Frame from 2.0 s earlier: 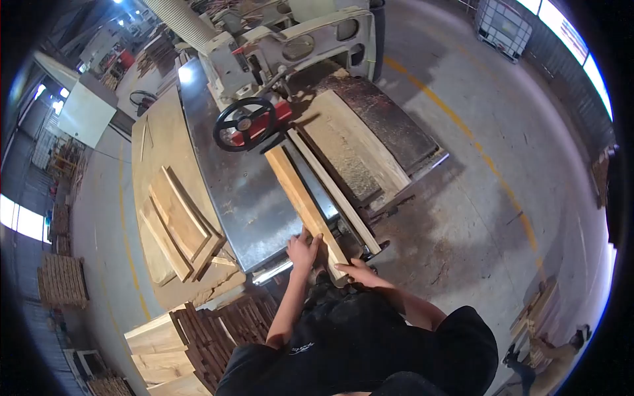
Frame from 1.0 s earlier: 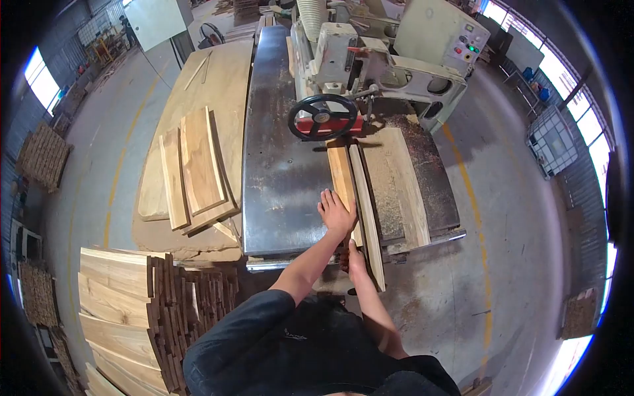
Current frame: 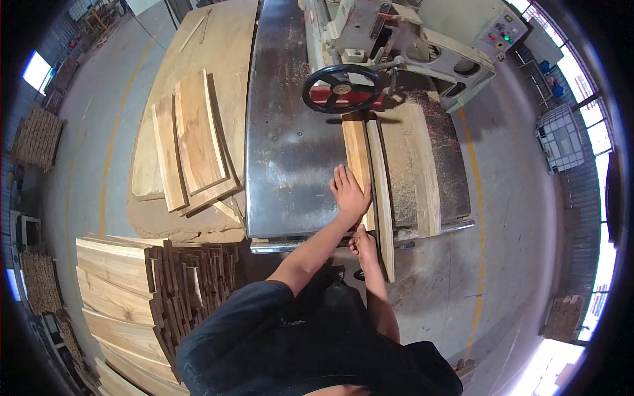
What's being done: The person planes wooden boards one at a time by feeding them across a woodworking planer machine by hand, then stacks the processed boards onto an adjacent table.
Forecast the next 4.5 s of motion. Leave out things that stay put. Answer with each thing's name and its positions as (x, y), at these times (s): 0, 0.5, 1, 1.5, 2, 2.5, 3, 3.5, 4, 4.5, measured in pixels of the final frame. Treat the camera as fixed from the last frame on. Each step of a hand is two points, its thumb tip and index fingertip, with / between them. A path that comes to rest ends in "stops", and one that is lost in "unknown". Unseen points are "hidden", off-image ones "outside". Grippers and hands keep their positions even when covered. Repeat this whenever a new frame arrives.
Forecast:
narrow orange-toned wooden board: (359, 166) (354, 146) (351, 128) hidden hidden hidden hidden hidden hidden hidden
narrow pale wooden board: (167, 154) (167, 154) (166, 144) (211, 168) (318, 189) (357, 189) (354, 162) (354, 145) (350, 129) hidden
medium-wide light wooden board: hidden hidden hidden hidden hidden hidden (318, 12) (318, 12) (263, 104) (314, 197)
left hand: (368, 182)/(346, 167) (350, 136)/(338, 122) (180, 178)/(163, 175) (245, 210)/(223, 206) (332, 244)/(303, 225) (372, 219)/(347, 206) (370, 185)/(342, 171) (350, 139)/(331, 129) (275, 127)/(262, 121) (318, 217)/(301, 204)
right hand: (362, 224)/(353, 237) (358, 175)/(350, 186) (349, 139)/(344, 149) (338, 191)/(335, 196) (328, 259)/(326, 263) (365, 254)/(352, 262) (362, 221)/(354, 224) (356, 175)/(348, 184) (345, 133)/(340, 144) (329, 248)/(331, 242)

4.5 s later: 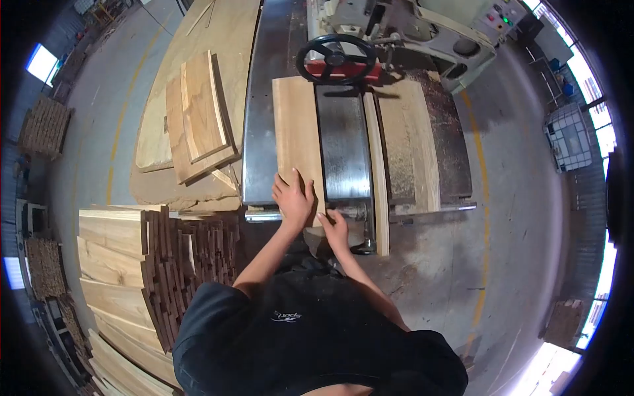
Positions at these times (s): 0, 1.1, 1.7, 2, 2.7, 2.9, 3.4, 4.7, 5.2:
medium-wide light wooden board: (299, 150) (354, 148) (350, 144) (349, 144) (346, 150) (351, 158) (352, 168) (353, 148) (352, 148)
left hand: (310, 183)/(294, 169) (366, 168)/(341, 150) (365, 167)/(340, 150) (365, 168)/(340, 150) (365, 169)/(342, 152) (355, 169)/(343, 151) (356, 169)/(343, 151) (353, 167)/(323, 150) (352, 166)/(322, 150)
right hand: (321, 215)/(325, 210) (351, 207)/(348, 210) (351, 204)/(342, 207) (350, 206)/(346, 209) (352, 202)/(348, 205) (350, 202)/(338, 212) stops

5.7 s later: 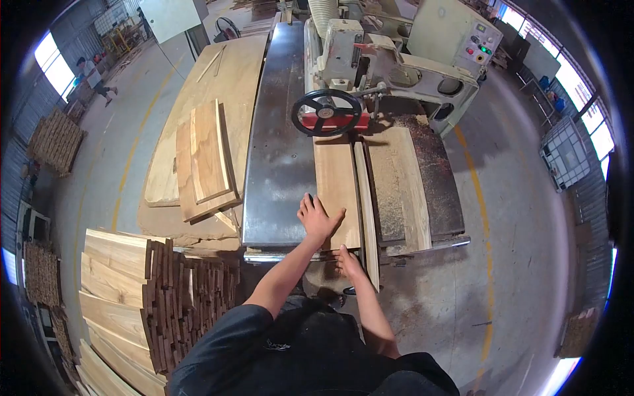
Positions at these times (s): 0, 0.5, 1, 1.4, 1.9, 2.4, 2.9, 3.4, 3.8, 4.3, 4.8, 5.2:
medium wooden board with pale edges: (210, 150) (210, 150) (210, 150) (210, 150) (210, 150) (210, 151) (253, 184) (311, 213) (326, 208) (335, 187) (341, 169) (339, 155)
medium-wide light wooden board: (337, 192) (337, 193) (337, 193) (336, 192) (335, 176) (334, 160) hidden hidden hidden hidden hidden hidden
left hand: (342, 211)/(315, 196) (342, 211)/(314, 196) (343, 211)/(315, 195) (342, 208)/(313, 195) (333, 178)/(310, 167) (200, 157)/(185, 160) (268, 205)/(247, 199) (321, 253)/(300, 238) (342, 246)/(322, 229) (347, 201)/(326, 186) (325, 151)/(316, 147) (182, 208)/(167, 208)
right hand: (343, 245)/(331, 253) (343, 245)/(331, 254) (342, 245)/(331, 254) (343, 244)/(332, 253) (341, 215)/(332, 226) (342, 171)/(332, 183) (316, 217)/(316, 224) (328, 289)/(331, 279) (344, 277)/(351, 265) (345, 237)/(335, 244) (342, 187)/(333, 198) (343, 156)/(333, 165)

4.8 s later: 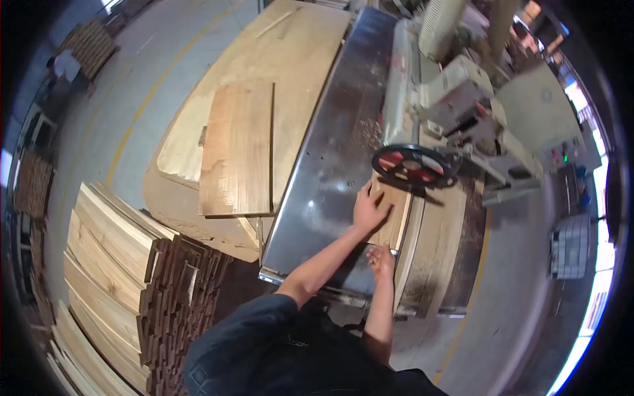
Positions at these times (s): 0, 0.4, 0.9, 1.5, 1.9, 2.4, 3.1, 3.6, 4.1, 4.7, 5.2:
medium wooden board with pale edges: (390, 213) (390, 192) hidden hidden hidden hidden hidden hidden hidden hidden hidden
wide tan wooden board: (239, 148) (239, 148) (266, 164) (322, 264) (362, 270) (370, 268) (358, 273) (366, 276) (372, 229) (372, 172) (414, 77)
narrow light wooden plank: hidden hidden hidden hidden hidden hidden hidden (385, 55) (385, 55) (322, 142) (338, 241)
left hand: (390, 203)/(381, 190) (202, 204)/(184, 201) (255, 227)/(242, 212) (281, 330)/(277, 308) (305, 320)/(303, 297) (308, 320)/(311, 297) (301, 318)/(311, 282) (305, 322)/(315, 302) (319, 280)/(324, 255) (307, 193)/(300, 169) (302, 267)/(317, 263)
right hand: (387, 240)/(374, 247) (399, 205)/(386, 209) (372, 258)/(365, 258) (346, 331)/(356, 317) (353, 327)/(346, 320) (362, 318)/(349, 316) (364, 317)/(349, 320) (365, 316)/(348, 322) (378, 284)/(365, 288) (395, 221)/(383, 227) (339, 277)/(332, 270)

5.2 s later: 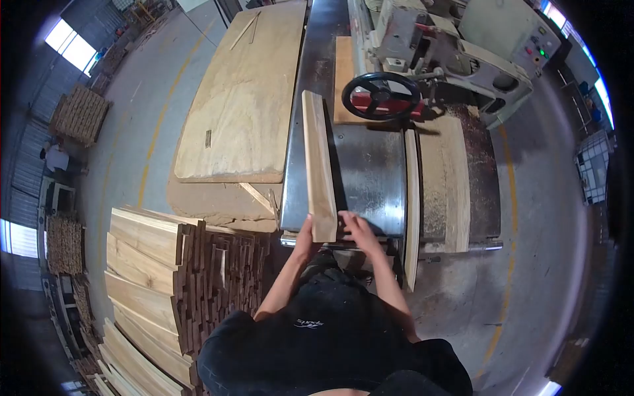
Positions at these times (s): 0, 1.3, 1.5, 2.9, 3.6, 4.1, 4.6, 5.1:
narrow light wooden plank: (319, 166) (397, 182) (394, 178) (391, 180) (389, 175) (388, 173) (384, 149) (386, 135)
narrow golden wooden plank: hidden hidden hidden hidden hidden hidden (288, 40) (259, 129)
left hand: (310, 215)/(326, 211) (402, 196)/(400, 178) (402, 193)/(399, 173) (402, 193)/(398, 173) (401, 191)/(398, 171) (401, 190)/(397, 171) (388, 143)/(386, 136) (261, 155)/(244, 138)
right hand: (346, 216)/(341, 214) (389, 234)/(377, 244) (388, 231)/(379, 241) (390, 230)/(377, 244) (387, 231)/(377, 244) (389, 231)/(379, 242) (386, 190)/(379, 201) (388, 145)/(380, 155)

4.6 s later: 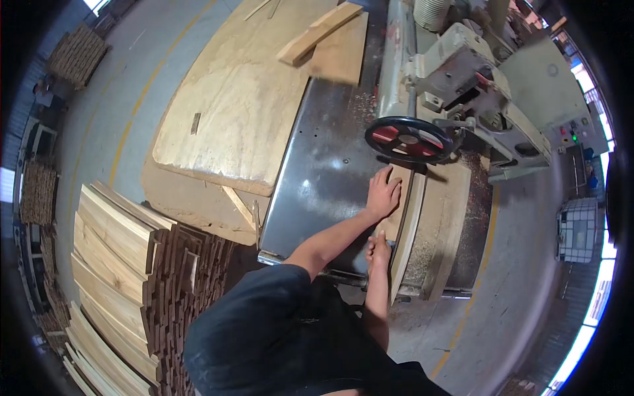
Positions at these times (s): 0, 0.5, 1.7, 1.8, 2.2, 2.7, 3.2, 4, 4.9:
narrow light wooden plank: (395, 201) (399, 178) hidden hidden hidden hidden hidden hidden hidden
narrow golden wooden plank: (319, 33) (257, 127) (380, 244) (385, 245) (391, 226) (391, 213) stops
left hand: (397, 187)/(398, 178) (252, 160)/(237, 136) (370, 273)/(371, 259) (378, 270)/(378, 255) (394, 252)/(388, 228) (400, 227)/(393, 202) (399, 228)/(393, 201) (400, 226)/(393, 201) (397, 223)/(392, 201)
right hand: (380, 231)/(368, 239) (394, 182)/(382, 190) (349, 300)/(342, 295) (365, 298)/(351, 295) (373, 273)/(359, 286) (379, 253)/(365, 261) stops

